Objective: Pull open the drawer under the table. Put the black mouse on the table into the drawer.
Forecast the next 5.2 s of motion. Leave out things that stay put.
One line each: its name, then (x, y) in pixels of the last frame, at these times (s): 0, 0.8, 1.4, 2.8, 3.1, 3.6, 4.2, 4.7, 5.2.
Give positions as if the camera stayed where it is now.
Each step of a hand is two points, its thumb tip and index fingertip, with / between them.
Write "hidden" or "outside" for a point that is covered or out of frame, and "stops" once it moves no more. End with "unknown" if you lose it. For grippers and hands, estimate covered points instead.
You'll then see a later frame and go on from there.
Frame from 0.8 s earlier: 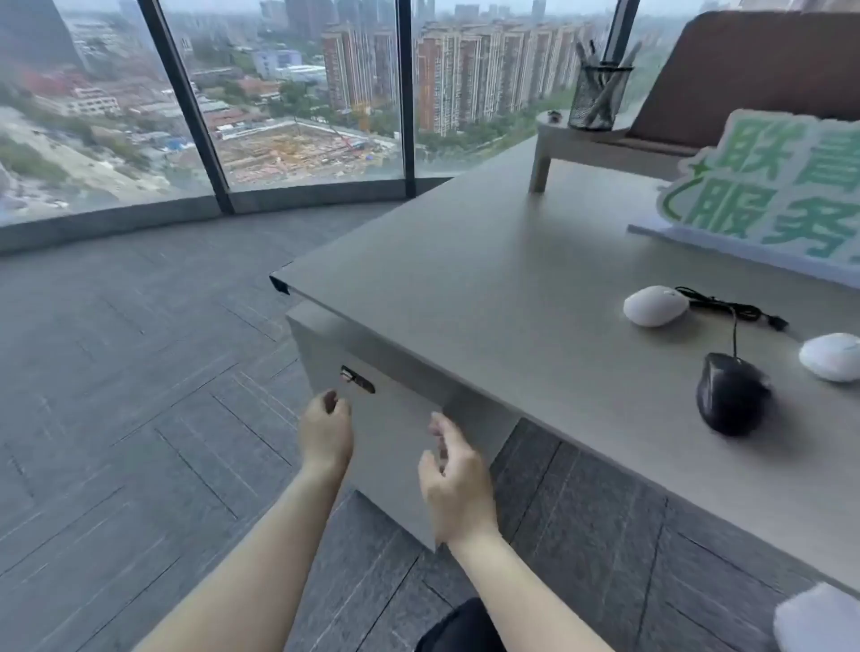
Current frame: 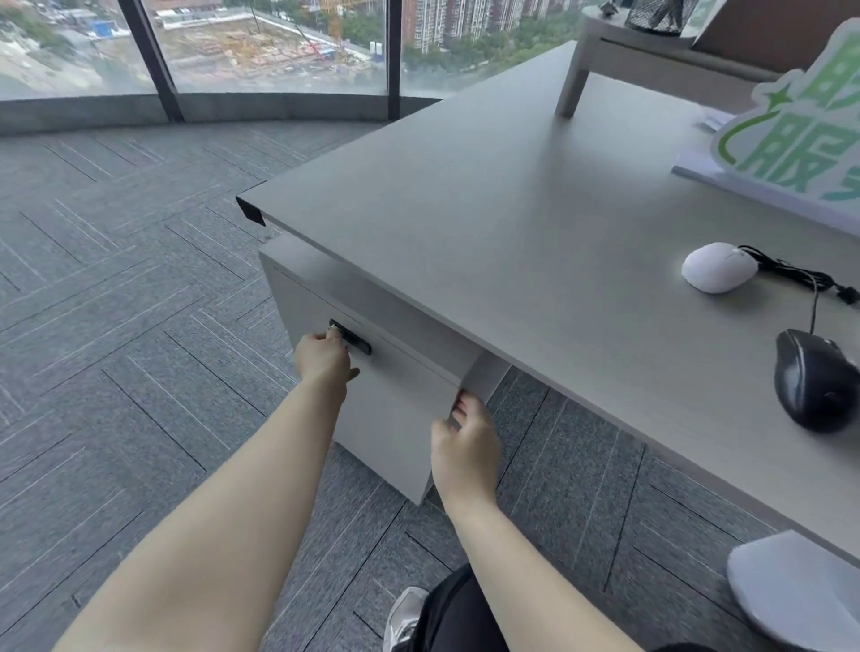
grey desk drawer: (360, 347) (271, 460) (236, 500) (244, 470) stops
black wired mouse: (816, 380) (816, 380) (816, 380) outside outside (229, 331) (251, 415) (260, 426) (268, 438)
black wired mouse: hidden hidden hidden outside outside (439, 386) (314, 410) (341, 428) (341, 428)
left hand: (332, 331)/(338, 338) (132, 501)/(148, 499) (23, 599)/(47, 584) outside outside (271, 353)/(210, 283) (276, 426)/(246, 400) (282, 362)/(280, 338) (710, 311)/(689, 261)
right hand: (446, 420)/(453, 392) outside outside outside outside (414, 391)/(418, 308) (318, 413)/(318, 387) (373, 360)/(357, 335) outside

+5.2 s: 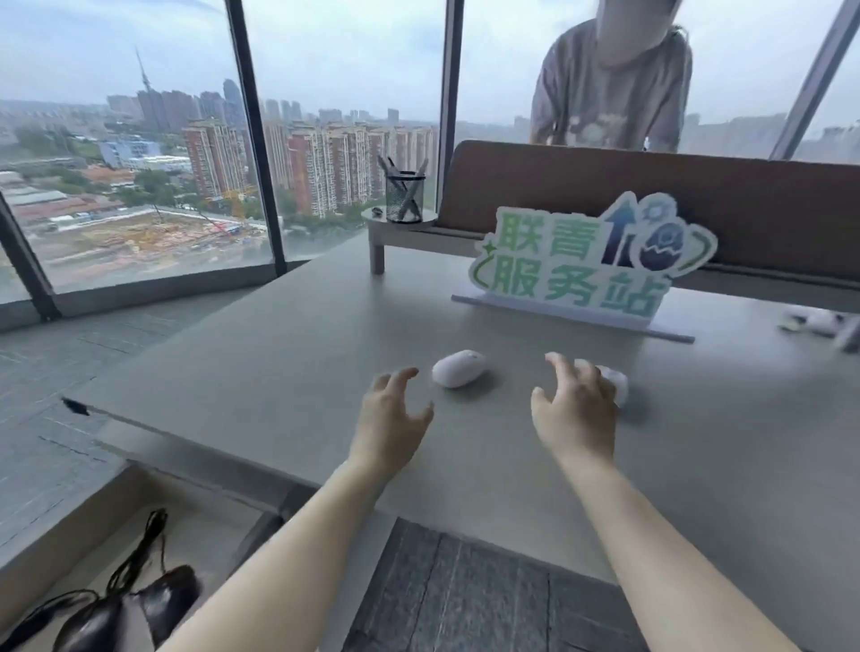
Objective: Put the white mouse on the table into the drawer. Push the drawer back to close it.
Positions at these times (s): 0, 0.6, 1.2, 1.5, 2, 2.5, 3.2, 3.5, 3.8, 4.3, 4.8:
grey desk drawer: (128, 571) (128, 571) (128, 571) (128, 571) (128, 571) (128, 571) (146, 594) (172, 561) (195, 533) (231, 507) (233, 494)
white mouse: (458, 368) (472, 372) (85, 516) outside outside outside outside outside outside hidden hidden
white mouse: (609, 386) (586, 386) (210, 484) outside outside outside outside outside outside hidden hidden
left hand: (429, 403)/(415, 371) (479, 386)/(459, 365) (118, 522)/(69, 487) outside outside outside outside outside (113, 611)/(70, 584) (209, 542)/(188, 507) (213, 538)/(205, 494)
right hand: (541, 393)/(552, 362) (570, 400)/(572, 395) (202, 508)/(206, 457) outside/(44, 630) outside outside outside outside (168, 646)/(228, 567) (257, 536)/(308, 503) (273, 522)/(286, 524)

